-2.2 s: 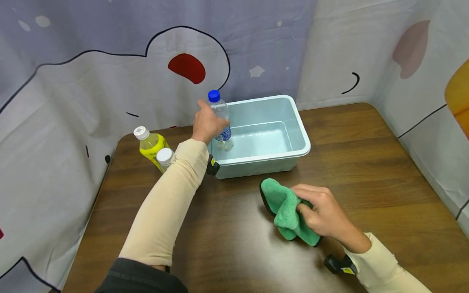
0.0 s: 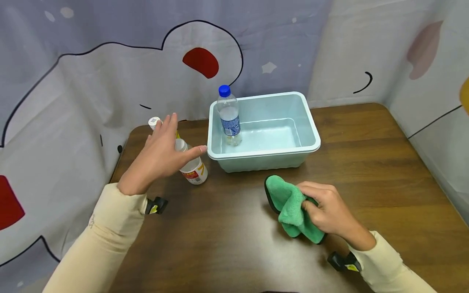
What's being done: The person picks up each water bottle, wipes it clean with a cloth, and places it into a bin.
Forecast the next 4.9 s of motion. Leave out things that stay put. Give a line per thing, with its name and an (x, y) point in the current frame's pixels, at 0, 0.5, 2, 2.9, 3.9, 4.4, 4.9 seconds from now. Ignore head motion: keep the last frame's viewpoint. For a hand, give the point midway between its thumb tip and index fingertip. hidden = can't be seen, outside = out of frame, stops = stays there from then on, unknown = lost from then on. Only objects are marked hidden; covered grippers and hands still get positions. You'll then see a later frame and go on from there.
clear bottle with white cap: (192, 166) (192, 166) (191, 164) (207, 178) (250, 186) (263, 185) (263, 186)
green cleaning cloth: (292, 208) (291, 207) (291, 208) (295, 207) (295, 197) (292, 183) (281, 181)
left hand: (189, 130) (177, 152) (190, 161) (207, 174) (251, 182) (264, 182) (263, 181)
right hand: (293, 196) (290, 196) (292, 196) (295, 195) (299, 185) (296, 173) (281, 173)

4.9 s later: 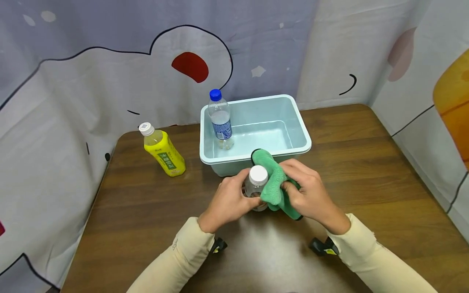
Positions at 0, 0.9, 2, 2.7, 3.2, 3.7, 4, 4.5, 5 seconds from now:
green cleaning cloth: (275, 183) (276, 191) (279, 201) (280, 186) (275, 185) (275, 193) (276, 204) (280, 187) (276, 176)
right hand: (274, 175) (279, 182) (282, 192) (280, 171) (275, 173) (279, 183) (278, 193) (282, 176) (273, 163)

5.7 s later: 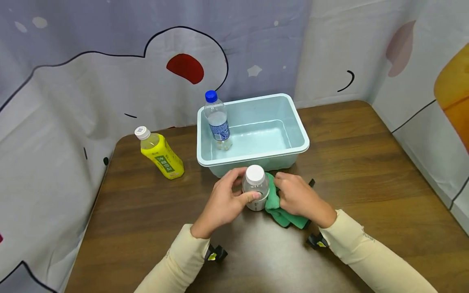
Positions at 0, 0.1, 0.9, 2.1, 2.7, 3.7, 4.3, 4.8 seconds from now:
clear bottle with white cap: (256, 188) (255, 188) (250, 188) (251, 190) (252, 190) (239, 168) (235, 140) (233, 122)
green cleaning cloth: (278, 205) (279, 212) (274, 189) (272, 183) (281, 210) (289, 202) (293, 203) (293, 204)
left hand: (253, 182) (252, 181) (253, 180) (248, 182) (252, 186) (236, 167) (231, 137) (230, 117)
right hand: (276, 189) (276, 194) (264, 174) (268, 174) (272, 192) (286, 189) (291, 191) (292, 194)

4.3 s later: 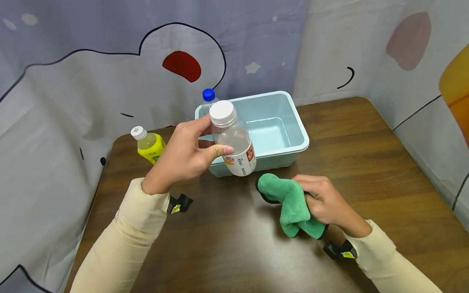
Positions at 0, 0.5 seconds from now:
clear bottle with white cap: (233, 140) (231, 121)
left hand: (229, 137) (227, 116)

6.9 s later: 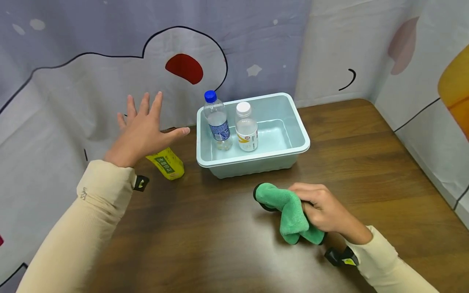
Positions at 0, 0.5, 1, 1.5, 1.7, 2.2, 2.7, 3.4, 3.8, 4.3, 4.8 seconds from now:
yellow-labeled bottle with white cap: (166, 161) (166, 161) (160, 155) (159, 158) (158, 160) (161, 167) (177, 176) (211, 186) (233, 189) (254, 191) (260, 190)
green cleaning cloth: (290, 211) (291, 211) (289, 210) (291, 209) (291, 208) (291, 206) (290, 202) (290, 198) (288, 193) (282, 182) (274, 180)
left hand: (174, 111) (148, 125) (156, 142) (156, 145) (155, 148) (159, 155) (175, 167) (213, 180) (236, 184) (255, 181) (263, 183)
right hand: (287, 201) (287, 200) (286, 199) (289, 198) (289, 197) (289, 196) (289, 191) (288, 186) (286, 182) (283, 172) (271, 169)

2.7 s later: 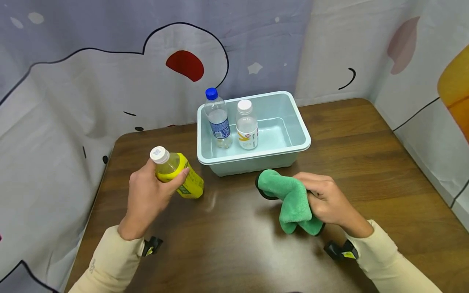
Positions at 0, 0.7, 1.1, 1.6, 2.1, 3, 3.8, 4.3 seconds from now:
yellow-labeled bottle with white cap: (179, 173) (213, 184) (235, 187) (256, 189) (261, 188) stops
green cleaning cloth: (292, 200) (291, 196) (289, 191) (284, 180) (276, 178) (281, 188) (286, 211) (288, 177)
left hand: (176, 165) (214, 178) (238, 182) (256, 179) (264, 181) (265, 180) (266, 180) (258, 178)
right hand: (291, 189) (290, 184) (287, 180) (284, 170) (273, 167) (278, 172) (280, 194) (285, 166)

